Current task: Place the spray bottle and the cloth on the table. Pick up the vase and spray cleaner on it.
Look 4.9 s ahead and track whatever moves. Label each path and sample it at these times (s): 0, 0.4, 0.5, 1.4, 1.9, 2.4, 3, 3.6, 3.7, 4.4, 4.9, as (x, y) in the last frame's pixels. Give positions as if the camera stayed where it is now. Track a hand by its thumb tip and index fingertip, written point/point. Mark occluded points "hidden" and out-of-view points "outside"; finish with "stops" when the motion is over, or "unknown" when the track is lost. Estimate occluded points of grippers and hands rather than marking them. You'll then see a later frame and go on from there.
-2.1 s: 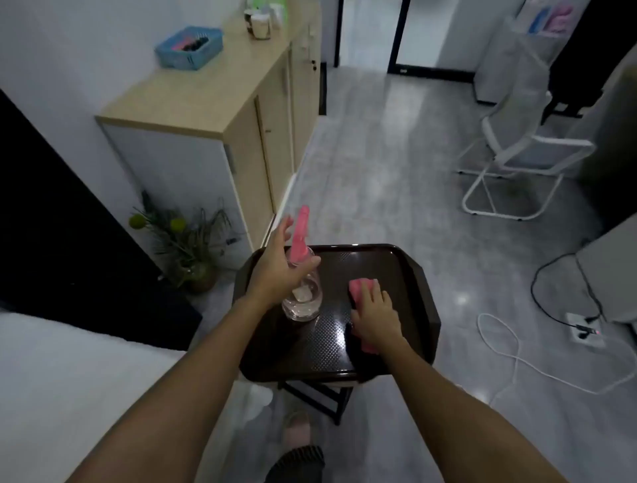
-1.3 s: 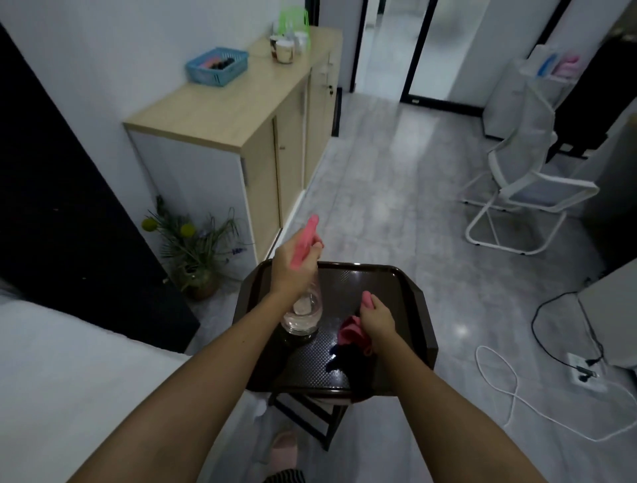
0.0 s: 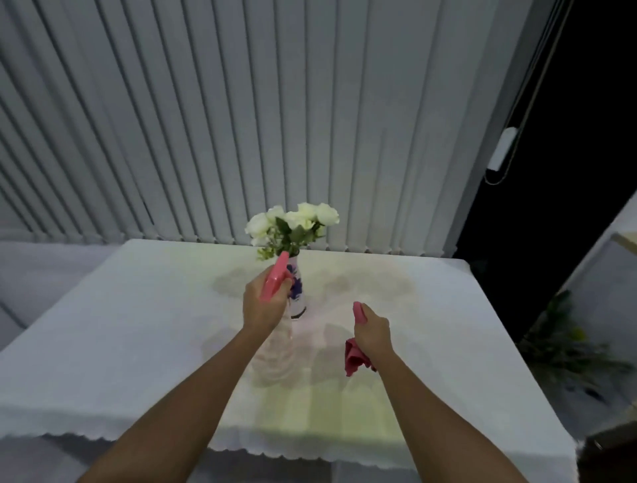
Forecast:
clear spray bottle with pink trigger: (274, 331) (221, 318) (220, 316) (220, 312) (225, 312) (226, 313) (226, 312) (225, 313) (226, 313) (220, 312) (221, 272)
pink cloth: (357, 348) (309, 348) (307, 352) (301, 348) (319, 339) (318, 330) (308, 334) (314, 338) stops
blue and white vase with white flowers: (296, 285) (296, 285) (296, 285) (296, 285) (296, 285) (296, 285) (296, 285) (296, 285) (291, 284) (294, 252) (307, 204)
left hand: (288, 281)/(293, 280) (233, 273)/(237, 268) (231, 273)/(236, 268) (229, 275)/(234, 271) (231, 274)/(237, 271) (230, 276)/(236, 272) (230, 277)/(236, 271) (230, 276)/(236, 269) (230, 278)/(237, 269) (235, 260)/(237, 252) (247, 201)/(258, 191)
right hand: (359, 316)/(354, 317) (325, 331)/(321, 317) (328, 340)/(325, 321) (323, 337)/(336, 326) (344, 328)/(345, 325) (336, 314)/(339, 311) (329, 330)/(334, 304) (281, 301)/(298, 279) (278, 302)/(290, 282) (289, 263)/(290, 256) (304, 215)/(299, 211)

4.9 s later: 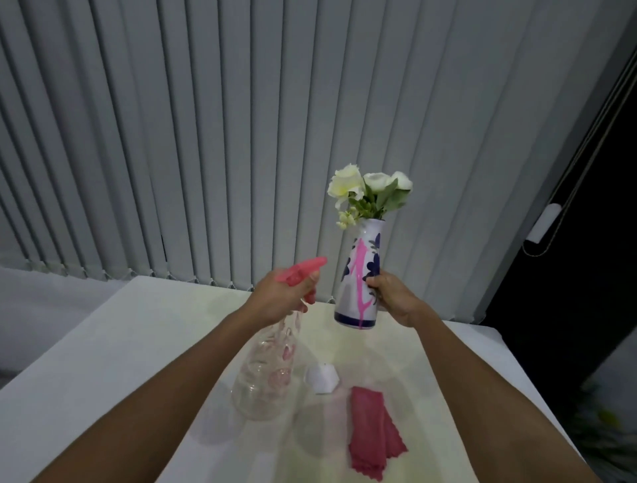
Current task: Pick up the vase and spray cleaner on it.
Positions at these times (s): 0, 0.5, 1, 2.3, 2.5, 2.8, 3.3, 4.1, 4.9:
clear spray bottle with pink trigger: (278, 349) (261, 365) (284, 344) (255, 382) (232, 358) (219, 341) (217, 340) (216, 334) (216, 334)
blue and white vase with white flowers: (362, 268) (370, 258) (351, 277) (355, 263) (356, 287) (339, 325) (325, 339) (327, 344) (331, 340)
left hand: (319, 270)/(325, 256) (296, 286)/(303, 271) (325, 266)/(328, 252) (290, 303)/(294, 294) (256, 294)/(258, 284) (229, 295)/(233, 294) (226, 299)/(223, 297) (290, 351)/(286, 342) (330, 345)/(329, 326)
right hand: (362, 280)/(355, 275) (369, 268)/(363, 266) (337, 287)/(352, 283) (350, 268)/(353, 267) (342, 298)/(355, 294) (324, 339)/(344, 332) (313, 353)/(333, 343) (315, 360)/(333, 344) (343, 377)/(361, 362)

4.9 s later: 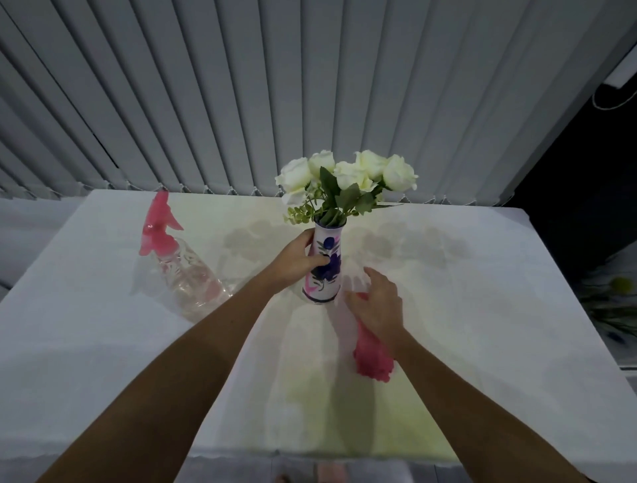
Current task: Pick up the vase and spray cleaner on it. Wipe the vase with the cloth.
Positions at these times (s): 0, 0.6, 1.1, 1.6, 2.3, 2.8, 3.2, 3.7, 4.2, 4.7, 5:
pink cloth: (371, 344) (374, 327) (389, 186) outside outside outside (282, 12) outside outside outside (313, 24)
blue and white vase with white flowers: (324, 257) (325, 258) (309, 151) (313, 57) (318, 55) (287, 17) (283, 12) outside (299, 7) (299, 8) outside
left hand: (326, 258)/(325, 234) (335, 274)/(317, 248) (318, 171)/(315, 156) (325, 67)/(323, 71) (320, 70)/(333, 62) (287, 27)/(320, 45) outside/(303, 52) (282, 37)/(290, 41) (298, 57)/(310, 50) (300, 59)/(314, 56) (275, 46)/(295, 60)
right hand: (344, 288)/(365, 268) (370, 322)/(374, 298) (380, 180)/(395, 145) (345, 10)/outside outside outside (275, 122)/(333, 6) (324, 29)/outside outside outside (336, 15)/outside

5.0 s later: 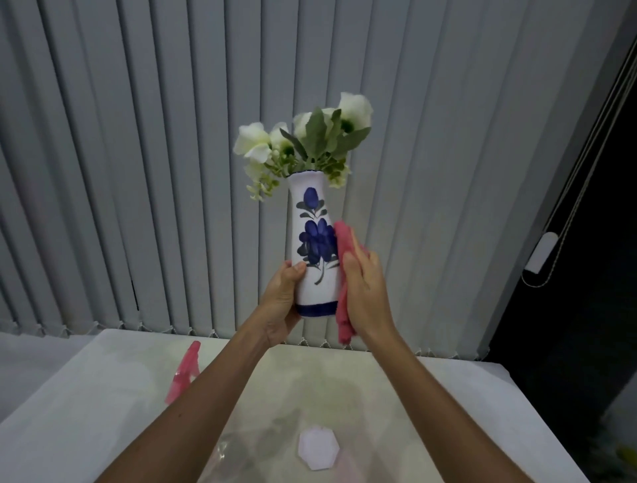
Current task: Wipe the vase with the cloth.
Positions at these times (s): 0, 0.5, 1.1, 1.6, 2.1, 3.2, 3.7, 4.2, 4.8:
pink cloth: (344, 274) (341, 235) (343, 235) (340, 304) (340, 264) (342, 268) (340, 316) (351, 240) (346, 268)
blue and white vase with white flowers: (315, 235) (318, 243) (325, 245) (314, 247) (319, 252) (319, 251) (305, 251) (327, 258) (325, 257)
left hand: (313, 264)/(317, 261) (324, 279)/(330, 268) (323, 278)/(327, 260) (313, 271)/(311, 261) (320, 282)/(327, 274) (310, 271)/(324, 270) (305, 273)/(314, 268) (312, 273)/(325, 280) (328, 283)/(331, 281)
right hand: (347, 249)/(345, 227) (340, 211)/(345, 184) (337, 218)/(346, 184) (337, 294)/(345, 255) (341, 238)/(341, 205) (340, 266)/(330, 248) (337, 315)/(324, 297) (353, 222)/(350, 196) (344, 265)/(336, 243)

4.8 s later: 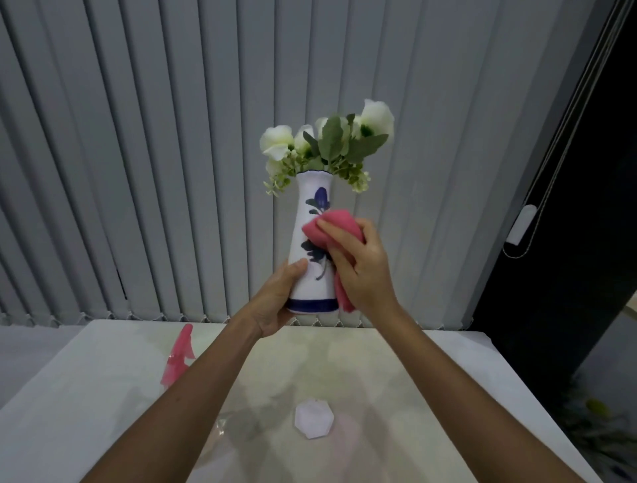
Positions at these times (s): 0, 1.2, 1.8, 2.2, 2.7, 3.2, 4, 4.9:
pink cloth: (334, 244) (337, 230) (345, 253) (346, 255) (345, 263) (345, 258) (348, 223) (343, 297)
left hand: (317, 258)/(321, 258) (317, 274)/(313, 247) (307, 259)/(323, 266) (316, 271)/(314, 253) (319, 281)/(322, 265) (313, 270)/(315, 261) (326, 281)/(331, 270) (309, 258)/(316, 252)
right hand: (333, 240)/(323, 220) (341, 207)/(338, 184) (344, 244)/(338, 219) (348, 231)/(348, 204) (341, 257)/(334, 231) (343, 239)/(341, 209) (348, 207)/(351, 177) (345, 268)/(348, 247)

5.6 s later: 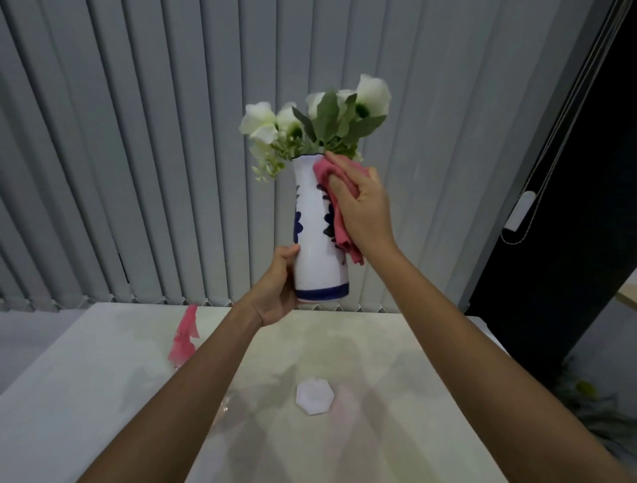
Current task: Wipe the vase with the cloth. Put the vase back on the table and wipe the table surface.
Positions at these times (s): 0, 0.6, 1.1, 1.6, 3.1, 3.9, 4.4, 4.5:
pink cloth: (338, 202) (351, 277) (350, 259) (355, 259) (350, 344) (363, 379) (385, 427) (381, 426)
blue and white vase with white flowers: (317, 220) (312, 229) (322, 231) (326, 229) (317, 278) (307, 320) (311, 350) (312, 353)
left hand: (300, 241)/(320, 250) (300, 253)/(315, 257) (324, 267)/(323, 246) (336, 269)/(324, 241) (334, 308)/(311, 280) (322, 350)/(309, 323) (325, 376)/(304, 341) (325, 381)/(304, 346)
right hand: (334, 174)/(332, 153) (341, 255)/(335, 234) (347, 228)/(345, 211) (355, 227)/(349, 211) (355, 310)/(348, 300) (358, 344)/(357, 336) (375, 414)/(382, 406) (369, 427)/(379, 408)

